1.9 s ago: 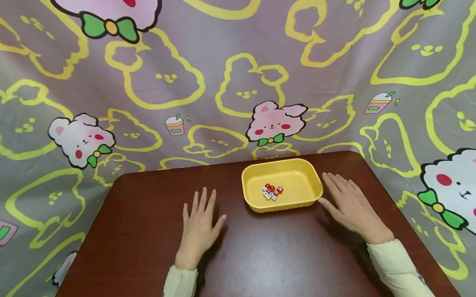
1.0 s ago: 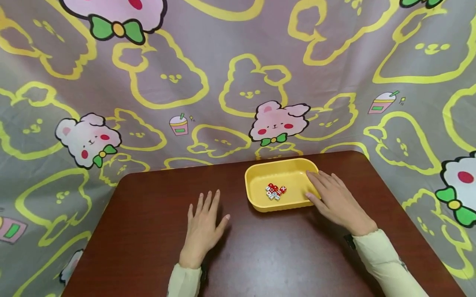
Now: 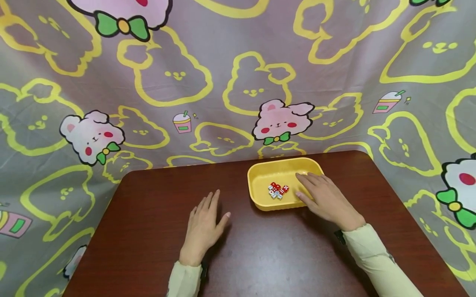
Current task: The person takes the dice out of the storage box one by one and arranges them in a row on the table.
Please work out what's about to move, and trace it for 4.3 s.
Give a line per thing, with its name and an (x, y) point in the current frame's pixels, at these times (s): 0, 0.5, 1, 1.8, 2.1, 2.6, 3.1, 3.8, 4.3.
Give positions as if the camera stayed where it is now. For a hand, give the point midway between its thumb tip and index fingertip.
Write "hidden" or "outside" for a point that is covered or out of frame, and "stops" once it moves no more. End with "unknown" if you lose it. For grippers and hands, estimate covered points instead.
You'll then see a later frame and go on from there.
left hand: (223, 202) (231, 202) (238, 203) (242, 201) (243, 201) (246, 200) (248, 199) (251, 197) (254, 196)
right hand: (297, 185) (294, 185) (292, 185) (289, 185) (288, 185) (286, 187) stops

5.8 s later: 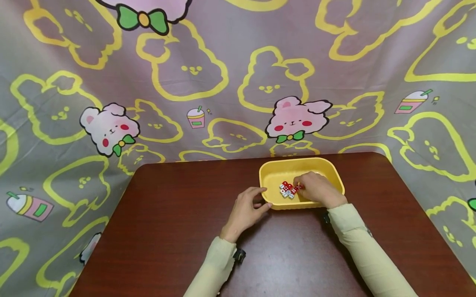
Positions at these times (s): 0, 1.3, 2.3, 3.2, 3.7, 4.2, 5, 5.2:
red die with white pips: (297, 187) (300, 186) (300, 193) (295, 203) (289, 210) (284, 215) (278, 222) (277, 223)
right hand: (298, 190) (300, 190) (299, 197) (293, 207) (290, 215) (286, 219) (280, 225) (278, 226)

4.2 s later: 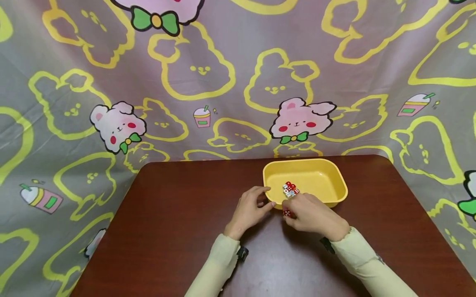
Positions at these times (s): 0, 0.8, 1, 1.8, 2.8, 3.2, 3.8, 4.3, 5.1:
red die with white pips: (287, 214) (281, 220) (280, 222) (278, 226) stops
right hand: (289, 218) (283, 224) (281, 225) (280, 228) (280, 226) (280, 219) (288, 205) (290, 200) (294, 193)

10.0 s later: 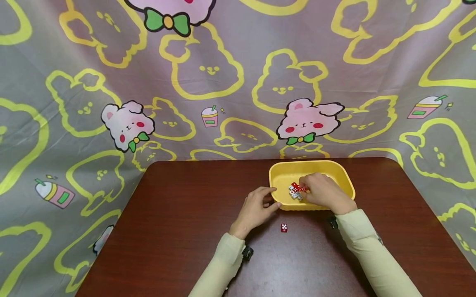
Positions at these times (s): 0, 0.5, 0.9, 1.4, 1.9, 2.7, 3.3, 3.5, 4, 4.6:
red die with white pips: (302, 190) (301, 189) (302, 190) (301, 192) (300, 198) (300, 209) (300, 217) (300, 218) (299, 222) (296, 225)
right hand: (303, 194) (303, 195) (303, 195) (302, 198) (302, 202) (303, 213) (304, 221) (304, 223) (301, 225) (298, 227)

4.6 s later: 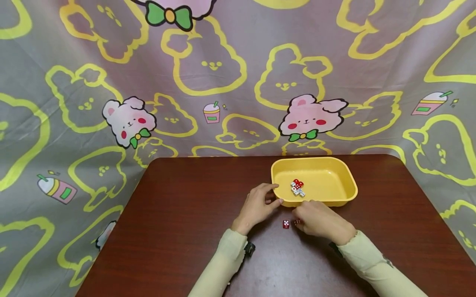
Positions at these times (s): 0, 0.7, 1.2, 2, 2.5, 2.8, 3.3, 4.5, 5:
right hand: (300, 225) (298, 225) (298, 222) (302, 216) (302, 207) (302, 201) (303, 193) (303, 181) (301, 181)

